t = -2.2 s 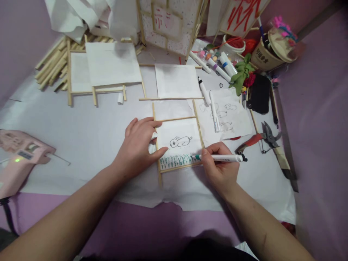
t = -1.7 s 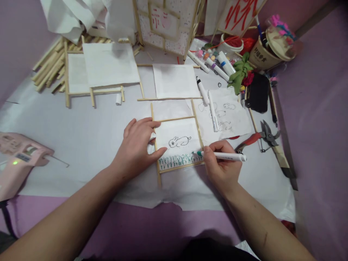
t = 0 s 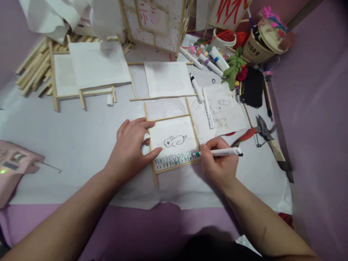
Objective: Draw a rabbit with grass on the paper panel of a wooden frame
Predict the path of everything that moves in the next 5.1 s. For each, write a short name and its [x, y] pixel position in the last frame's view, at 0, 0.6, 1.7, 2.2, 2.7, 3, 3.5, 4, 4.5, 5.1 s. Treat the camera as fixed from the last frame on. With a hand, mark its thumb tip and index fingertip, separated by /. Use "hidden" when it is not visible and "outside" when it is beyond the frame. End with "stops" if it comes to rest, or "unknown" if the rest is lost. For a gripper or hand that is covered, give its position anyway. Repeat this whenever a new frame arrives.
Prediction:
white marker with green tip: [217, 152] [221, 150] [221, 149] [221, 149] [222, 148] [221, 151] [218, 151] [204, 144] [209, 155] [210, 155]
white marker cap: [146, 137] [146, 137] [146, 136] [147, 137] [147, 136] [143, 134] [140, 132] [139, 137] hidden hidden
left hand: [159, 147]/[151, 141] [158, 146]/[148, 143] [158, 146]/[150, 141] [158, 146]/[151, 140] [158, 146]/[154, 133] [155, 143]/[152, 131] [149, 139]/[148, 130] [152, 142]/[145, 134] [149, 147]/[145, 134] [151, 149]/[146, 141]
right hand: [202, 146]/[207, 155] [207, 143]/[210, 152] [208, 142]/[211, 152] [209, 142]/[211, 151] [209, 143]/[210, 133] [209, 144]/[205, 139] [209, 147]/[203, 138] [202, 142]/[197, 133] [201, 155]/[199, 146] [203, 156]/[202, 147]

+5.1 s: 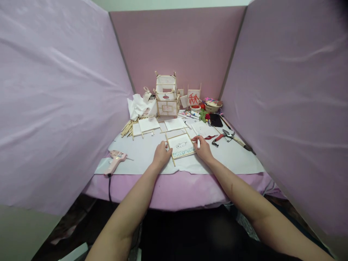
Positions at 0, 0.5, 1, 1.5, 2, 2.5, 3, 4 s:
white marker with green tip: [198, 142] [195, 134] [191, 142] [190, 143] [189, 143] [190, 143] [190, 142] [192, 141]
white marker cap: hidden [170, 138] [172, 140] hidden hidden hidden [175, 144] [174, 143]
left hand: [172, 146]/[169, 145] [173, 143]/[173, 140] [175, 144]/[176, 138] [176, 147]/[176, 141] [176, 146]/[176, 143] stops
right hand: [195, 143]/[193, 140] [189, 134]/[188, 137] [185, 142]/[188, 143] [184, 145]/[184, 144] [184, 146]/[183, 144] [184, 144]/[184, 144] [185, 143]/[185, 144] [186, 141]/[187, 143]

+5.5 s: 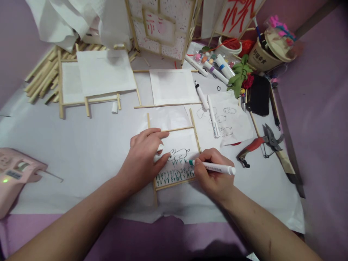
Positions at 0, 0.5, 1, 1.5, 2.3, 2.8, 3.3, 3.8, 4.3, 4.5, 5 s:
white marker with green tip: [211, 167] [213, 163] [214, 162] [216, 162] [219, 159] [220, 158] [225, 166] [179, 181] [179, 182] [182, 181] [182, 178]
left hand: [165, 151]/[161, 155] [165, 151]/[163, 152] [165, 151]/[164, 152] [164, 151]/[164, 151] [165, 151]/[163, 153] [164, 151]/[161, 154] [165, 151]/[166, 147] [154, 147]/[165, 139] stops
right hand: [197, 158]/[201, 167] [200, 155]/[202, 164] [201, 155]/[203, 164] [203, 154]/[205, 164] [206, 153]/[208, 163] [208, 151]/[209, 161] [209, 156]/[206, 156] [167, 176]/[162, 176] [168, 176]/[162, 178] [168, 176]/[165, 179] [170, 173]/[166, 175]

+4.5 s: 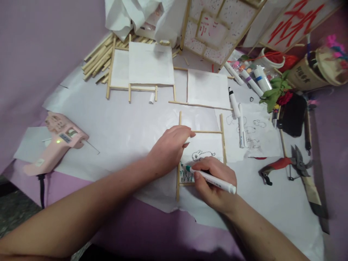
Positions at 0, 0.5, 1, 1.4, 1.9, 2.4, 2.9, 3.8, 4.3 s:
white marker with green tip: [210, 179] [211, 176] [213, 175] [215, 176] [218, 173] [219, 173] [222, 174] [226, 179] [226, 176]
left hand: [182, 142]/[194, 138] [182, 141]/[195, 137] [182, 142]/[194, 138] [182, 142]/[194, 138] [182, 142]/[194, 137] [182, 142]/[195, 137] [183, 142]/[194, 137] [190, 152]/[197, 139] [190, 152]/[197, 139]
right hand: [196, 171]/[193, 173] [199, 169]/[195, 169] [201, 168]/[196, 169] [201, 167]/[198, 171] [205, 165]/[201, 167] [206, 164]/[204, 169] [208, 165]/[207, 171] [210, 168]/[208, 174] [212, 167]/[209, 173]

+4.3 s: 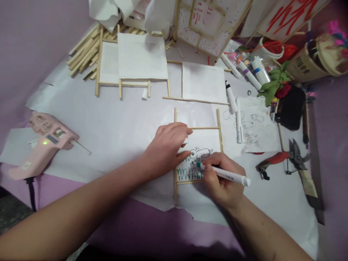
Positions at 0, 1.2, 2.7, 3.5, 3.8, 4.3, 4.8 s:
white marker with green tip: [222, 173] [214, 177] [210, 182] [238, 186] [273, 175] [245, 180] [242, 181]
left hand: [186, 150]/[192, 136] [186, 149]/[192, 137] [188, 150]/[193, 136] [187, 148]/[191, 135] [187, 147]/[191, 136] [195, 170]/[191, 161] [195, 175]/[190, 163]
right hand: [207, 165]/[205, 171] [200, 169]/[196, 172] [194, 174]/[190, 175] [216, 173]/[214, 169] [251, 162]/[249, 155] [229, 170]/[224, 173] [226, 170]/[222, 175]

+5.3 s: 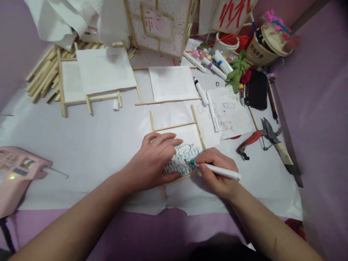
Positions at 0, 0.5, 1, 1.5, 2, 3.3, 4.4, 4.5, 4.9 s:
white marker with green tip: [215, 169] [213, 168] [210, 172] [229, 165] [221, 165] [206, 172] [225, 161] [227, 162] [229, 160]
right hand: [201, 164]/[196, 166] [201, 163]/[196, 165] [197, 168]/[193, 169] [213, 158]/[209, 159] [207, 159]/[205, 164] [192, 167]/[190, 170] [212, 156]/[212, 163] [212, 156]/[212, 163] [216, 153]/[215, 160]

